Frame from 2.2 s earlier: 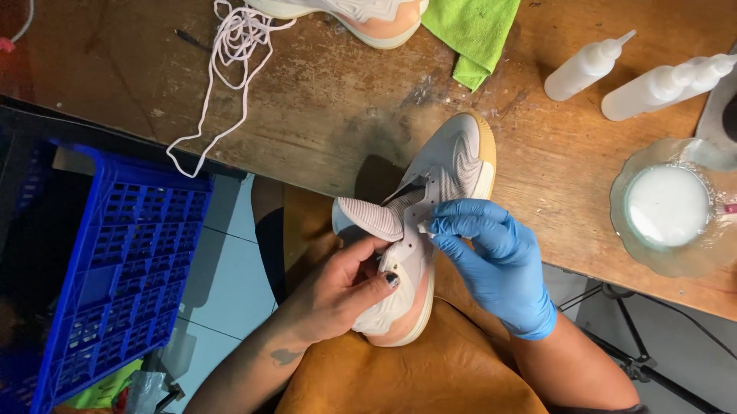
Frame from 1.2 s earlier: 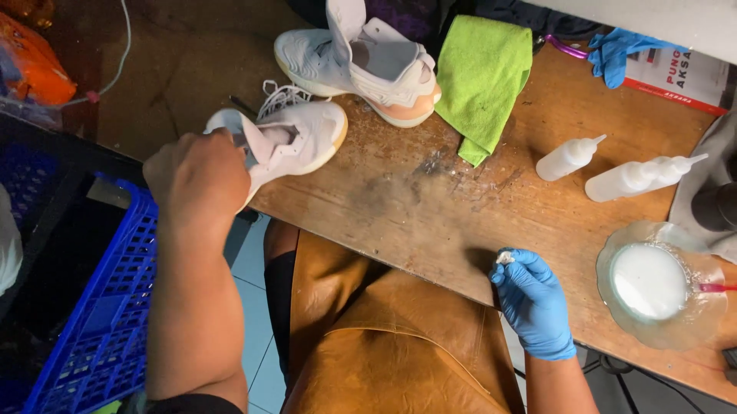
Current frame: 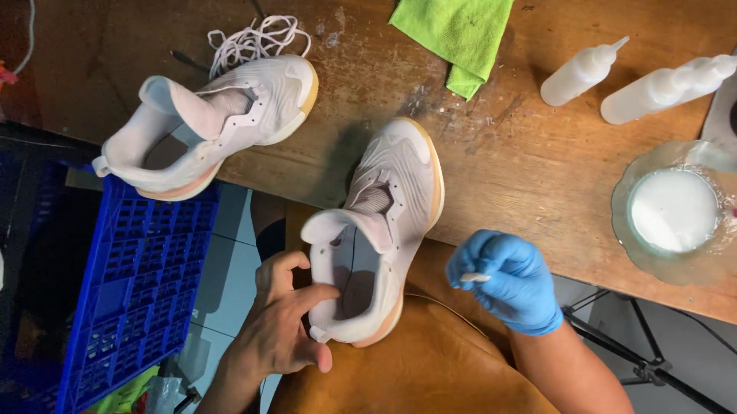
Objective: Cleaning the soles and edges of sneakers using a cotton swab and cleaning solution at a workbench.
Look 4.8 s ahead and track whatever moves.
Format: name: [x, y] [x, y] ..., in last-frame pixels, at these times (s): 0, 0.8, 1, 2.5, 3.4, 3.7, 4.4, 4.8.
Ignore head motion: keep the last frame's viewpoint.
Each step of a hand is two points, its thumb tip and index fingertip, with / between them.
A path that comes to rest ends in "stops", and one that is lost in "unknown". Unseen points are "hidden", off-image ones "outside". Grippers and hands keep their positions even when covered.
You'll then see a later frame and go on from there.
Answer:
white and peach sneaker: [378, 230] [407, 247] [415, 258] [400, 282] [398, 272] [423, 256] [417, 255] [407, 257]
small white cotton wad: [474, 277] [442, 269] [434, 251] [429, 230] [436, 231] [435, 247] [455, 246] [467, 244]
left hand: [323, 365]/[338, 297] [368, 282]/[384, 269] [379, 294]/[396, 276] [381, 298]/[406, 270] [391, 295]/[407, 264] [402, 310]/[413, 312] [408, 325]/[407, 329] [400, 322]/[376, 334]
right hand: [477, 282]/[488, 274] [450, 275]/[453, 275] [454, 265]/[450, 256] [446, 225]/[435, 234] [451, 230]/[444, 236] [466, 246]/[440, 252] [437, 277]/[416, 287] [491, 240]/[472, 256]

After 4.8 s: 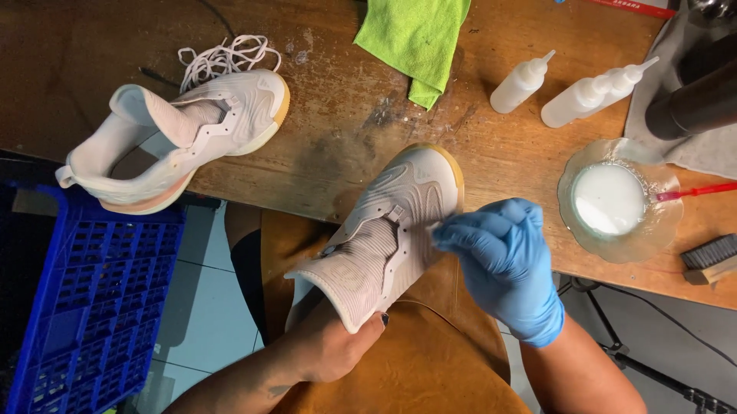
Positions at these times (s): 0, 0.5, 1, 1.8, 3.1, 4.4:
white and peach sneaker: [380, 241] [384, 236] [387, 242] [373, 243] [355, 269] [350, 277]
small white cotton wad: [434, 230] hidden hidden [436, 249] hidden hidden
left hand: [377, 310]/[355, 322] [405, 312]/[399, 309] [418, 316]/[414, 304] [358, 326]/[362, 265] [400, 362]/[399, 274] [376, 288]/[384, 288]
right hand: [455, 225]/[439, 240] [413, 245]/[408, 234] [417, 227]/[416, 216] [445, 251]/[438, 241] [412, 261]/[415, 259] [403, 309]/[392, 298]

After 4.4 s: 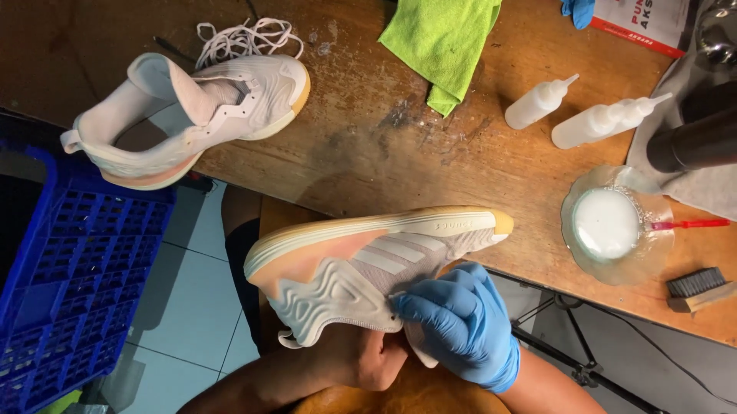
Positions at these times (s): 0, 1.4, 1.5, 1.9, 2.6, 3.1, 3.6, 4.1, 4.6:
white and peach sneaker: [366, 270] [374, 239] [381, 256] [386, 263] [387, 268] [387, 269] [388, 261] [378, 213] [371, 218]
small white cotton wad: hidden [409, 259] [402, 253] [402, 262] [402, 276] [414, 259] [409, 250] [405, 241] [461, 267]
left hand: [392, 283]/[400, 284] [347, 241]/[340, 242] [353, 249]/[353, 250] [365, 250]/[374, 249] [365, 278]/[384, 261] [362, 288]/[391, 267] [370, 278]/[393, 253] [373, 237]/[376, 215] [363, 235]/[346, 251]
right hand: [413, 307]/[403, 295] [432, 256]/[423, 261] [430, 248]/[415, 254] [408, 279]/[380, 277] [425, 286]/[406, 282] [438, 261]/[425, 264] [436, 284]/[419, 285] [413, 245]/[407, 246] [466, 262]/[465, 267]

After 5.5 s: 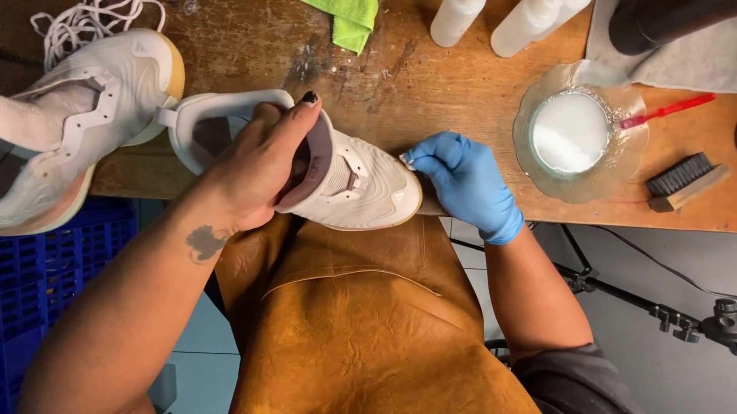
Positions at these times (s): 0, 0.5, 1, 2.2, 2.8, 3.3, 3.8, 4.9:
white and peach sneaker: [302, 163] [303, 156] [306, 152] [307, 162] [302, 161] [305, 159] [305, 161] [354, 194]
small white cotton wad: [407, 161] [404, 169] [395, 152] hidden hidden [391, 228] [421, 196] [367, 275]
left hand: [322, 101]/[310, 128] [311, 104]/[295, 131] [302, 105]/[293, 128] [305, 97]/[316, 128] [274, 202]/[249, 194] [282, 197]/[255, 193] [291, 193]/[261, 197] [335, 252]/[353, 192]
right hand: [414, 156]/[412, 160] [417, 174]/[412, 172] [405, 152]/[401, 155] [411, 216]/[400, 213] [398, 222]/[391, 219] [406, 222]/[400, 225] [422, 205]/[418, 205] [383, 272]/[376, 276]

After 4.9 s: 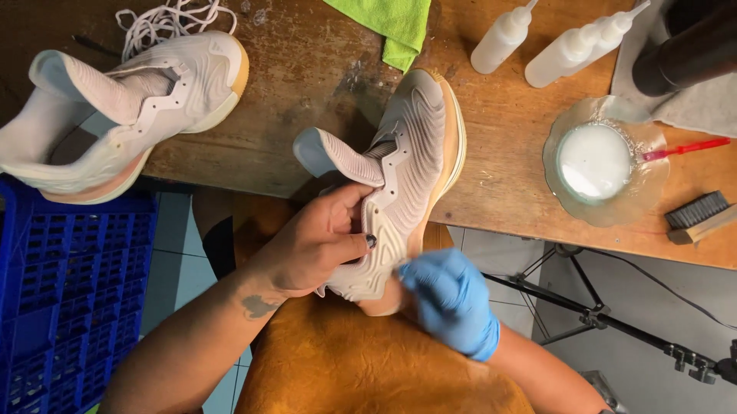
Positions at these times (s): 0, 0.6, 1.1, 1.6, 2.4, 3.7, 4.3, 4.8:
white and peach sneaker: [397, 190] [357, 154] [271, 37] [346, 147] [353, 210] [374, 178] [392, 183] [389, 214]
small white cotton wad: [400, 270] [453, 220] [447, 206] [442, 216] [473, 199] [472, 199] [478, 217] [483, 234]
left hand: [376, 241]/[396, 189] [338, 196]/[347, 150] [286, 63]/[284, 18] [301, 166]/[317, 118] [307, 228]/[324, 192] [420, 130]/[382, 131] [438, 203]/[403, 182] [436, 249]/[401, 230]
right hand: [415, 269]/[409, 271] [462, 224]/[463, 230] [454, 205]/[449, 207] [449, 222]/[446, 211] [475, 193]/[473, 197] [474, 199]/[471, 206] [482, 217]/[466, 210] [487, 231]/[478, 234]

